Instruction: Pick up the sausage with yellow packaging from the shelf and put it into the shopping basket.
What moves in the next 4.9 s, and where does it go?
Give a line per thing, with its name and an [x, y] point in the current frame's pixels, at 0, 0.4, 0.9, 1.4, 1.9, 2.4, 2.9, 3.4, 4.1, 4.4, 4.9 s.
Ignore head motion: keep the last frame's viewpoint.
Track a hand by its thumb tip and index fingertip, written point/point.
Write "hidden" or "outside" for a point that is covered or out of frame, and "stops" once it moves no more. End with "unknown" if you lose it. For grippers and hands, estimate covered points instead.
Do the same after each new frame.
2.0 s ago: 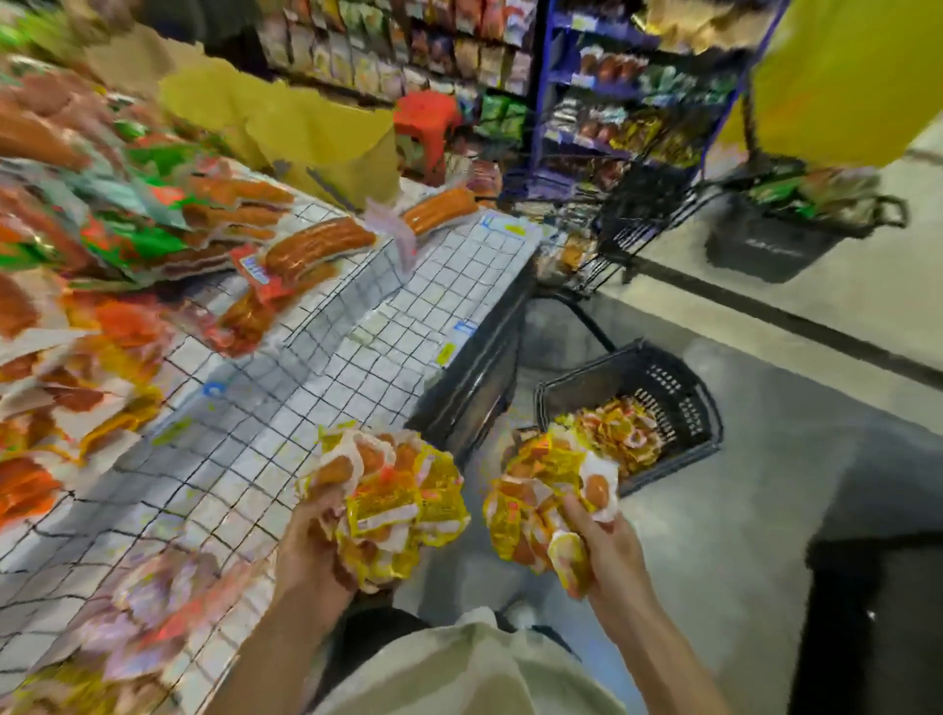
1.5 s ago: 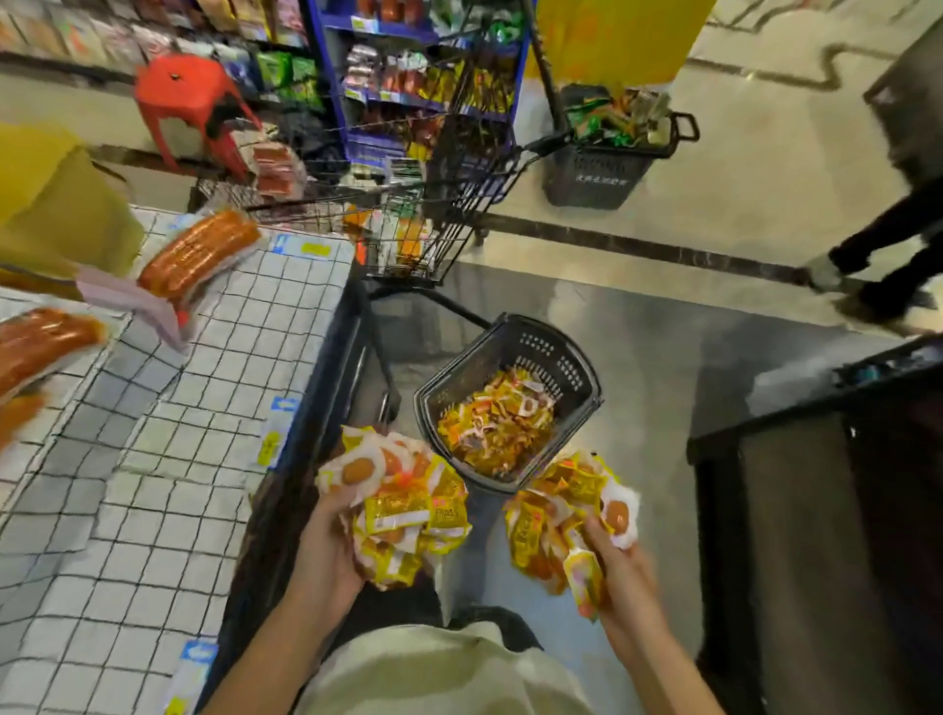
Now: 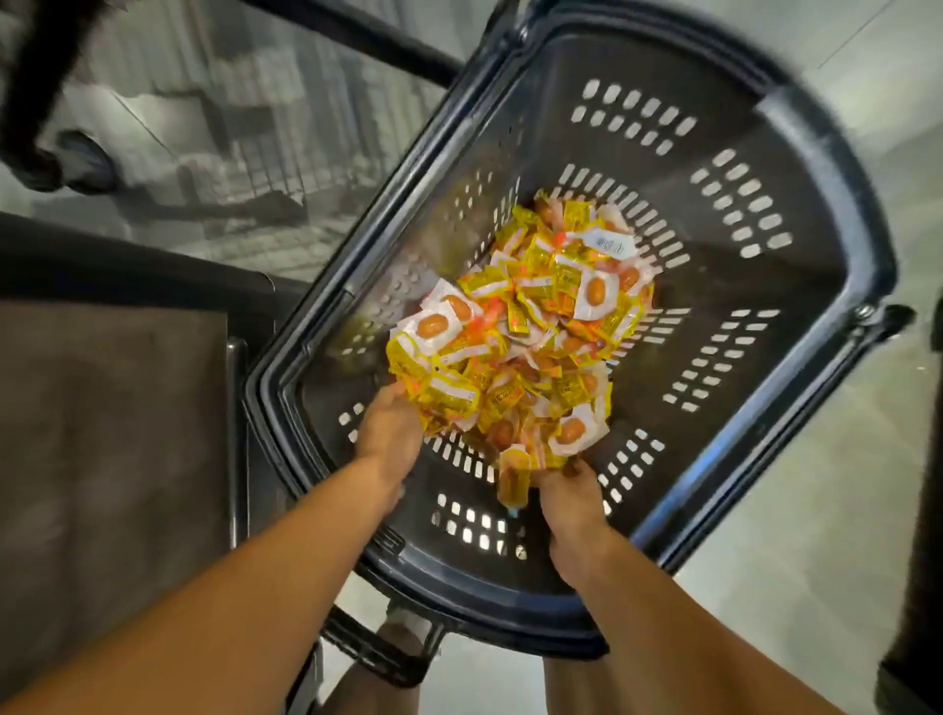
left hand: [413, 397]/[419, 381] [353, 540]/[382, 484] unknown
right hand: [526, 450]/[548, 447] [580, 582]/[582, 525] unknown

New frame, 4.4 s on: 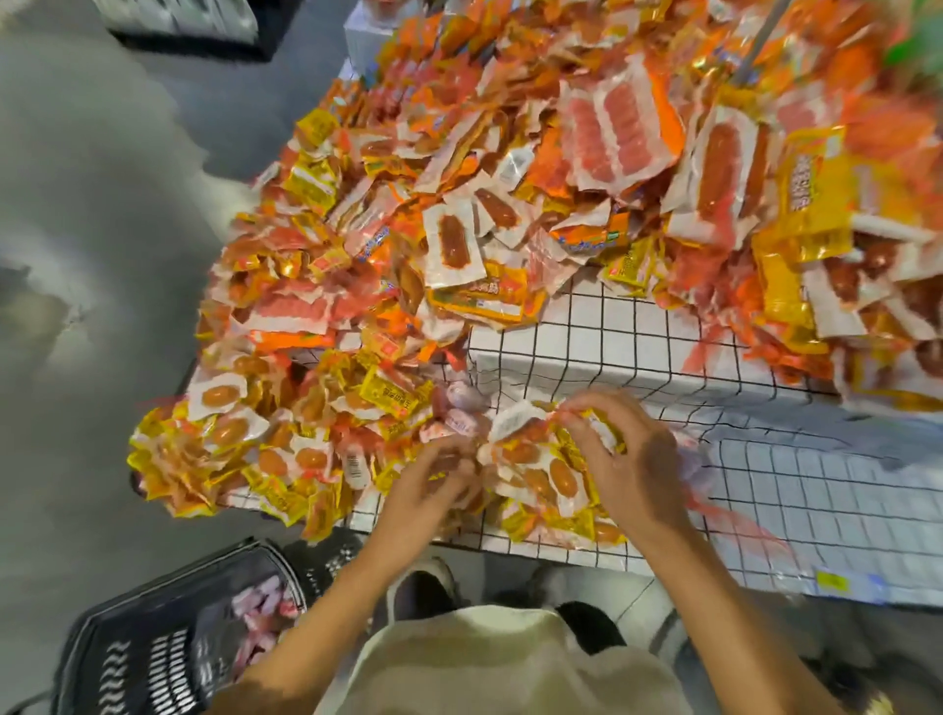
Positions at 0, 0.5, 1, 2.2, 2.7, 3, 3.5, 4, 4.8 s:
net bag of yellow sausage packets: [548, 469] [532, 466] [442, 479] [433, 487] [452, 483] [496, 499] [859, 713] outside outside
net bag of yellow sausage packets: hidden hidden [574, 472] [601, 438] [647, 515] [764, 579] outside outside outside
left hand: [470, 465]/[478, 445] [511, 432]/[540, 431] [411, 476]/[411, 474] [389, 482]/[394, 484] [410, 470]/[419, 471] [449, 482]/[443, 469] [845, 708]/[838, 706] outside outside
right hand: [563, 417]/[562, 410] [516, 461]/[509, 420] [599, 473]/[618, 426] [631, 412]/[634, 412] [704, 514]/[691, 501] [821, 585]/[801, 554] outside outside outside

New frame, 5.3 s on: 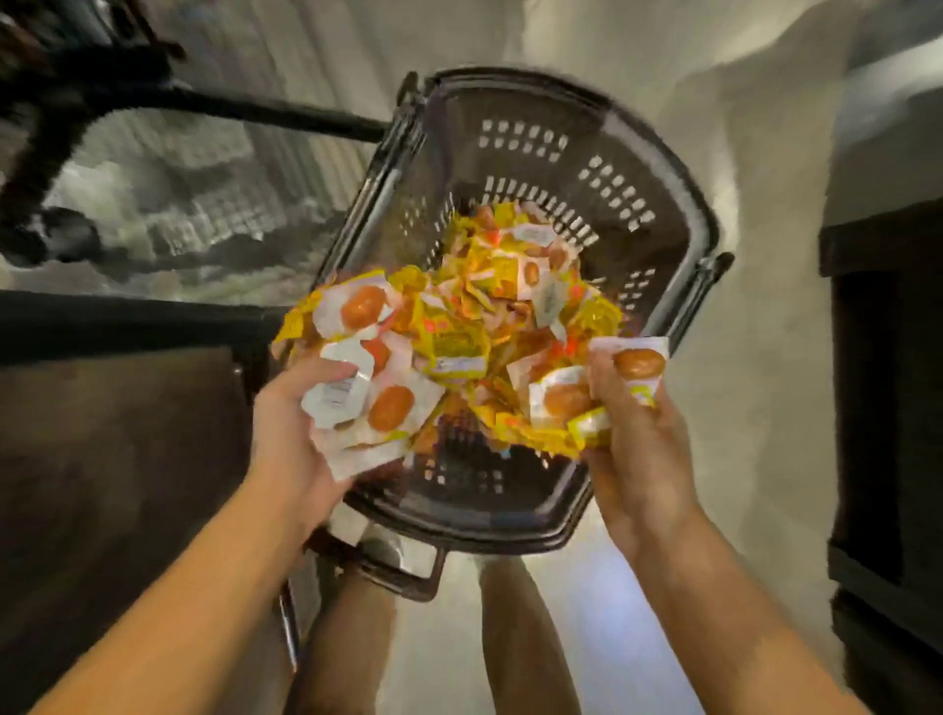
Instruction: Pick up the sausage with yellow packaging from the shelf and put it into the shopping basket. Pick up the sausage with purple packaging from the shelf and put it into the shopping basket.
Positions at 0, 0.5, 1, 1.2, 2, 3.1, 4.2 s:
net bag of yellow sausage packets: [377, 366] [417, 243] [490, 221] [494, 245] [494, 245] hidden hidden
net bag of yellow sausage packets: [560, 369] [558, 257] [553, 277] [547, 283] [667, 281] hidden hidden
left hand: [356, 375]/[373, 347] [406, 252]/[421, 234] [481, 234]/[496, 232] [445, 295]/[449, 276] [354, 643]/[329, 491] unknown
right hand: [600, 355]/[588, 350] [569, 261]/[567, 267] [549, 301]/[557, 307] [549, 303]/[560, 308] [674, 494]/[679, 385] unknown

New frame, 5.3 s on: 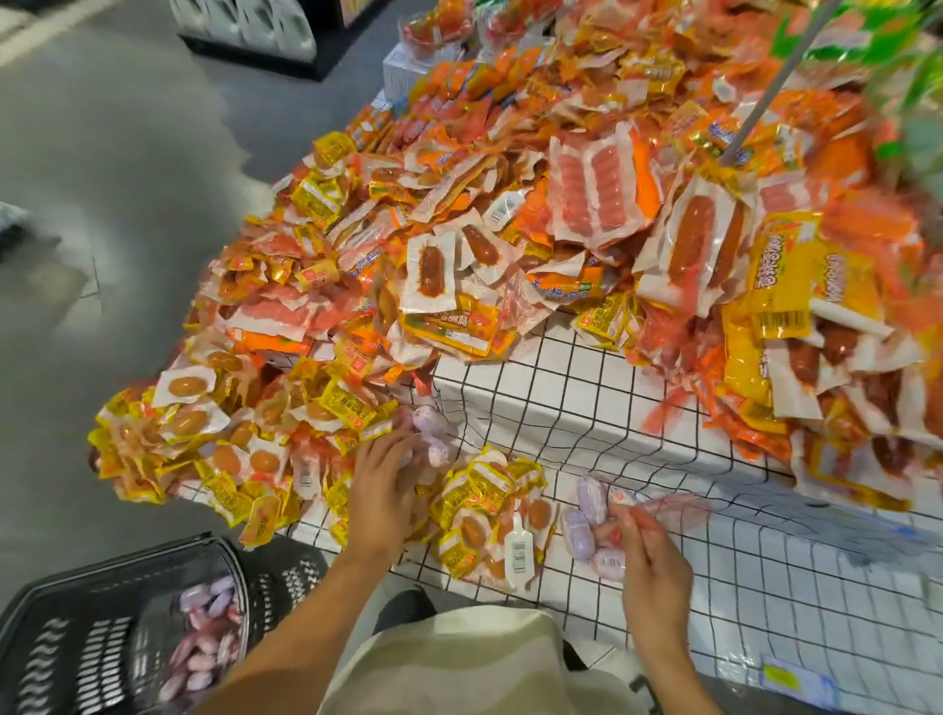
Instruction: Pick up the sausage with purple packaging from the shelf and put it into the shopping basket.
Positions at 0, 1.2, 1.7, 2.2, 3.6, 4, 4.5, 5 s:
net bag of purple sausages: [597, 528] [586, 529] [593, 522] [596, 528] [515, 610] outside outside outside
net bag of purple sausages: [427, 438] [444, 451] [454, 453] [449, 449] [350, 614] outside outside outside
left hand: [414, 466]/[420, 445] [459, 464]/[448, 464] [447, 458]/[442, 457] [435, 470]/[440, 457] [223, 582]/[282, 578] outside outside outside
right hand: [626, 517]/[603, 530] [607, 505]/[592, 506] [586, 551]/[590, 549] [611, 551]/[603, 528] [521, 523]/[490, 575] outside outside outside

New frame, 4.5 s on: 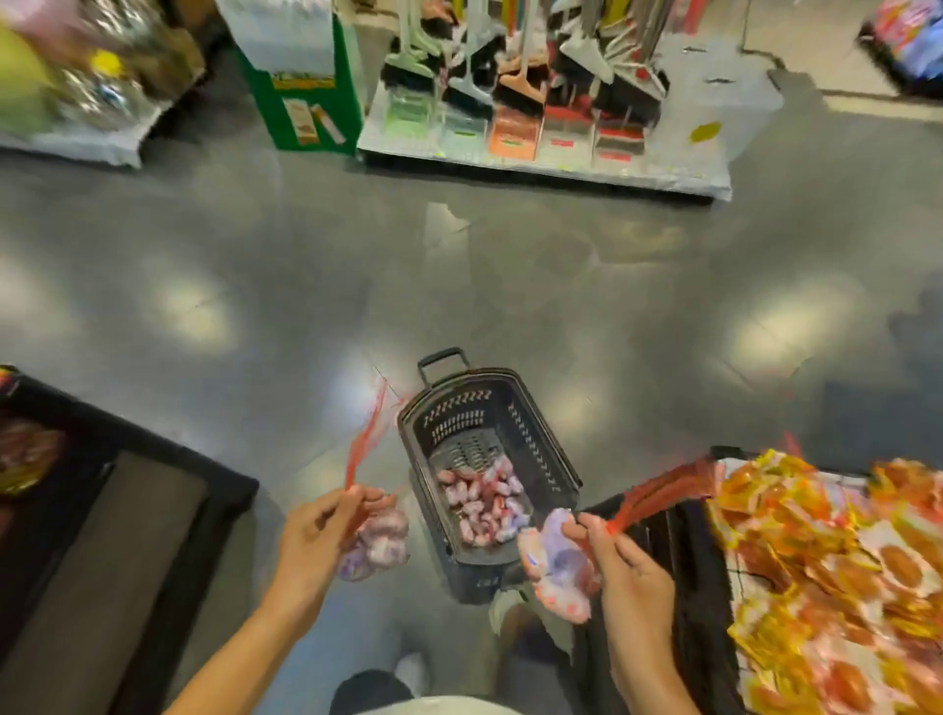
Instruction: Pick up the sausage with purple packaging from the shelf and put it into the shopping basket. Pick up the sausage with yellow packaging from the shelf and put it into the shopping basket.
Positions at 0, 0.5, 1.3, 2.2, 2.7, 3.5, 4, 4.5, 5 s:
net bag of purple sausages: [560, 563] [541, 427] [487, 438] [486, 450] [488, 448] [488, 448] hidden hidden hidden
net bag of purple sausages: [371, 541] [472, 414] [462, 437] [457, 450] [455, 452] [455, 452] hidden hidden hidden
left hand: [360, 491]/[381, 498] [450, 424]/[466, 427] [452, 433]/[462, 433] [470, 484]/[475, 477] [470, 467]/[471, 453] [476, 479]/[495, 448] outside outside outside
right hand: [586, 521]/[574, 515] [555, 414]/[545, 423] [492, 428]/[487, 433] [490, 491]/[488, 474] [511, 462]/[513, 456] [538, 558]/[567, 535] outside outside outside

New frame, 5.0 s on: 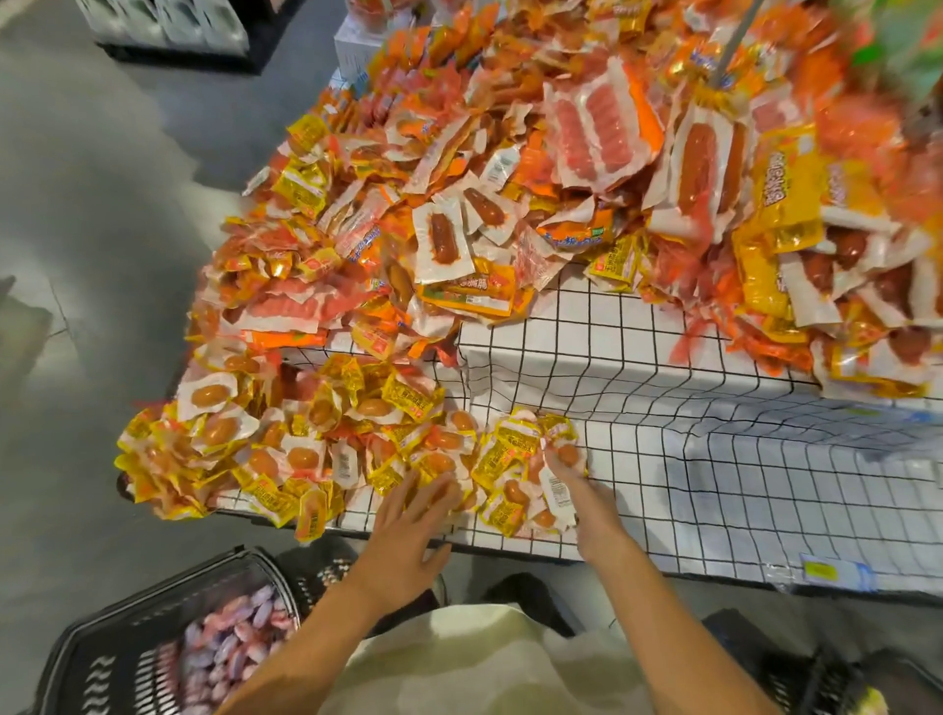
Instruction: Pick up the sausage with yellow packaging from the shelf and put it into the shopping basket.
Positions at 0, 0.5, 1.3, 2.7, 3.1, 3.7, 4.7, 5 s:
net bag of yellow sausage packets: [528, 472] [531, 467] [446, 499] [315, 541] [367, 538] [386, 521] outside outside
net bag of yellow sausage packets: [424, 457] [424, 457] hidden [433, 470] [527, 494] [583, 498] outside outside
left hand: [448, 543]/[459, 485] [444, 543]/[459, 487] [391, 449]/[452, 448] [249, 522]/[303, 519] [326, 498]/[361, 500] [341, 483]/[371, 482] outside outside
right hand: [541, 457]/[543, 473] [541, 449]/[548, 445] [472, 471]/[470, 452] [411, 466]/[437, 442] [533, 494]/[545, 471] [594, 502]/[599, 479] outside outside

